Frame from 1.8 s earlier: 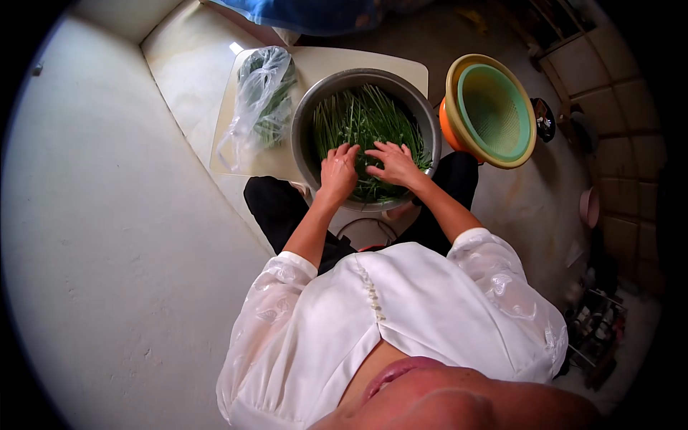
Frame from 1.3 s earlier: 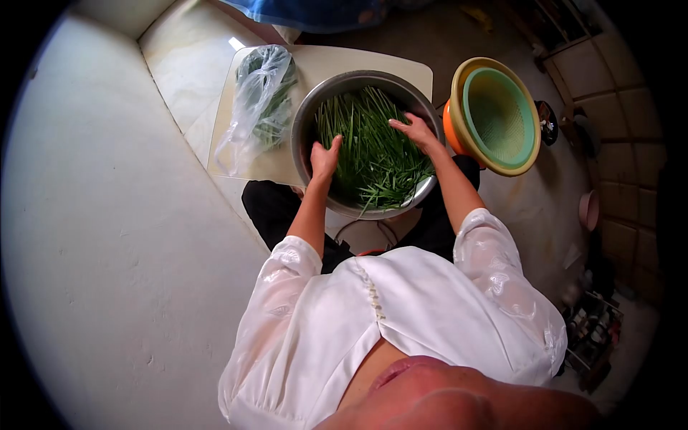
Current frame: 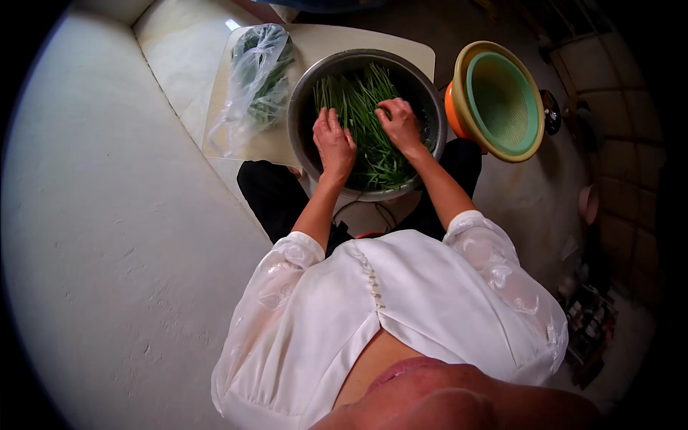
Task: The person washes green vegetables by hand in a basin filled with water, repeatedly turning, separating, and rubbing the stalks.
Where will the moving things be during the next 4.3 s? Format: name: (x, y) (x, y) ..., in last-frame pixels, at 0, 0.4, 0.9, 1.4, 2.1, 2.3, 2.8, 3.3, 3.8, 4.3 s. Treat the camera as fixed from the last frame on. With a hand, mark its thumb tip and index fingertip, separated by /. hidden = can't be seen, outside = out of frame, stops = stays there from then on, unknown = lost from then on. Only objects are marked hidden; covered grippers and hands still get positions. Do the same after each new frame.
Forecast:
left hand: (342, 129)/(330, 110) (347, 110)/(345, 111) (347, 105)/(352, 109) (345, 109)/(352, 109) (328, 88)/(334, 92) (322, 82)/(329, 86) (330, 77)/(335, 83) (358, 100)/(355, 89) (335, 116)/(312, 114) (346, 115)/(341, 115)
right hand: (382, 111)/(384, 104) (373, 116)/(376, 116) (364, 127)/(365, 125) (356, 112)/(353, 117) (377, 131)/(375, 139) (383, 137)/(383, 145) (393, 170)/(394, 167) (373, 117)/(370, 100) (390, 103)/(401, 87) (382, 104)/(386, 101)

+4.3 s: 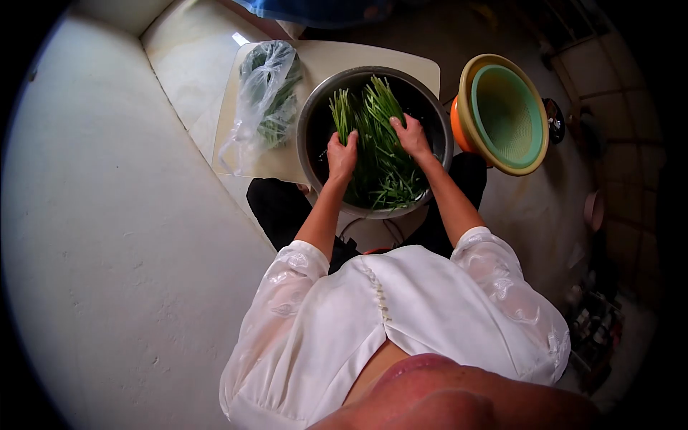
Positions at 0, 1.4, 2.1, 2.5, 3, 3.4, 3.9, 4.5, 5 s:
left hand: (353, 133)/(349, 133) (335, 141)/(325, 141) (334, 137)/(329, 138) (336, 135)/(325, 131) (374, 141)/(365, 116) (372, 148)/(366, 121) (370, 176)/(368, 147) (368, 183)/(373, 173) (363, 186)/(369, 177)
right hand: (389, 121)/(393, 119) (352, 137)/(351, 119) (359, 144)/(354, 130) (353, 134)/(349, 118) (387, 127)/(386, 108) (384, 141)/(381, 122) (386, 167)/(382, 150) (392, 187)/(385, 174) (389, 185)/(385, 174)

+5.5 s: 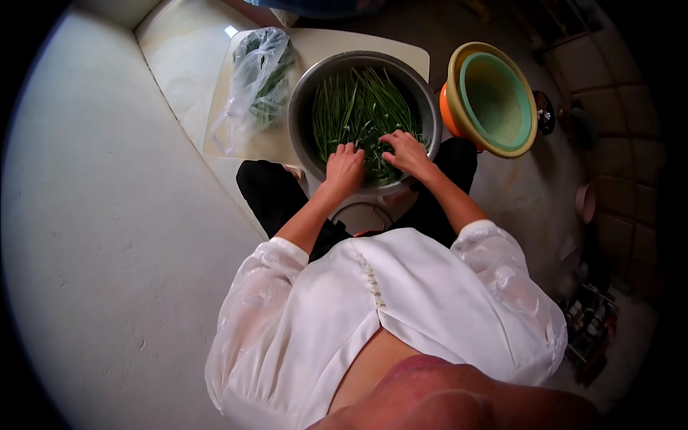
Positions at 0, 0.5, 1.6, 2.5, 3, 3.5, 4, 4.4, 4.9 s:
left hand: (361, 164)/(361, 158) (359, 166)/(360, 162) (333, 116)/(317, 103) (344, 116)/(338, 114) (344, 124)/(341, 119) (333, 120)/(334, 119) (359, 109)/(355, 110) (352, 105)/(350, 102) (343, 106)/(333, 110)
right hand: (383, 158)/(379, 144) (384, 167)/(381, 150) (392, 100)/(401, 86) (372, 106)/(380, 91) (369, 116)/(380, 109) (394, 110)/(402, 97) (360, 96)/(366, 105) (373, 99)/(378, 89) (370, 103)/(381, 103)

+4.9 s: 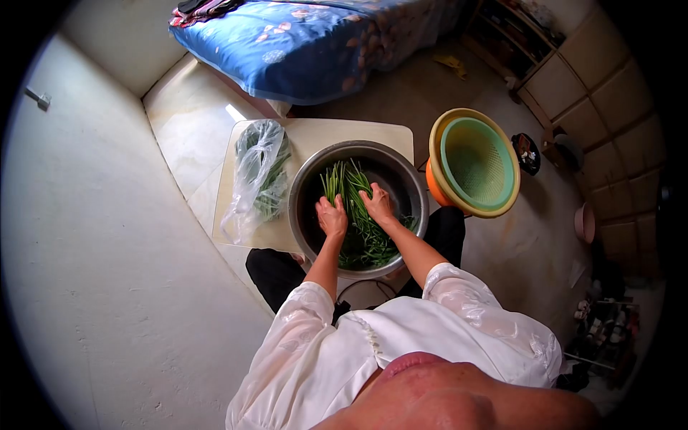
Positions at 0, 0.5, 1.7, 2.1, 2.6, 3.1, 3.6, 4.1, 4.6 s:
left hand: (337, 195)/(329, 200) (328, 206)/(315, 200) (335, 197)/(333, 202) (339, 203)/(326, 197) (357, 211)/(341, 193) (349, 217)/(335, 201) (329, 197)/(316, 202) (336, 194)/(329, 197) (336, 195)/(320, 198)
right hand: (361, 191)/(371, 189) (379, 191)/(389, 178) (364, 184)/(375, 187) (361, 191)/(372, 184) (360, 204)/(364, 182) (375, 201)/(382, 183) (369, 178)/(380, 175) (355, 185)/(365, 179) (363, 184)/(374, 176)

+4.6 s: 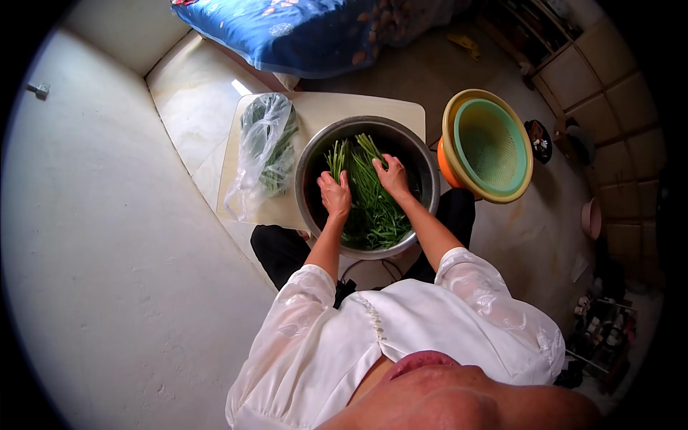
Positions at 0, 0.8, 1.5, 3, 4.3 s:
left hand: (344, 172)/(328, 174) (332, 168)/(321, 177) (349, 164)/(338, 160) (345, 170)/(336, 170) (351, 160)/(342, 146)
right hand: (373, 161)/(384, 153) (385, 150)/(394, 146) (365, 155)/(371, 151) (361, 160)/(367, 161) (354, 149)/(354, 140)

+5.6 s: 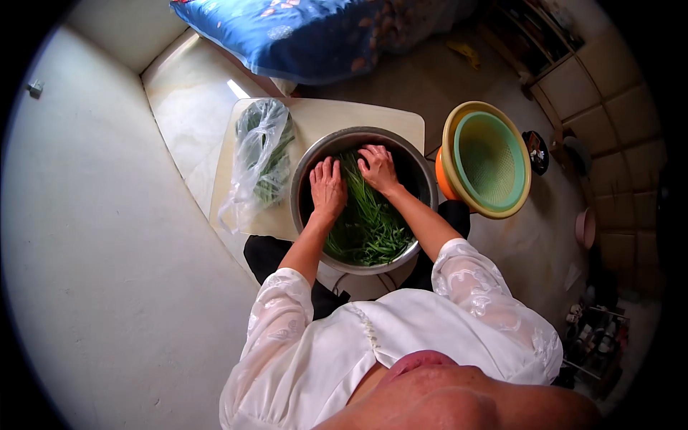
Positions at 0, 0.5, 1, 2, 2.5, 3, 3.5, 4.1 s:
left hand: (341, 180)/(335, 162) (341, 182)/(332, 169) (350, 178)/(343, 163) (357, 209)/(349, 188) (352, 215)/(346, 198) (345, 195)/(339, 196) (336, 204)/(331, 196) (331, 201)/(321, 200)
right hand: (360, 161)/(362, 154) (363, 161)/(365, 154) (353, 168)/(354, 159) (364, 199)/(362, 184) (373, 208)/(372, 193) (363, 189)/(368, 190) (381, 189)/(390, 171) (396, 182)/(404, 171)

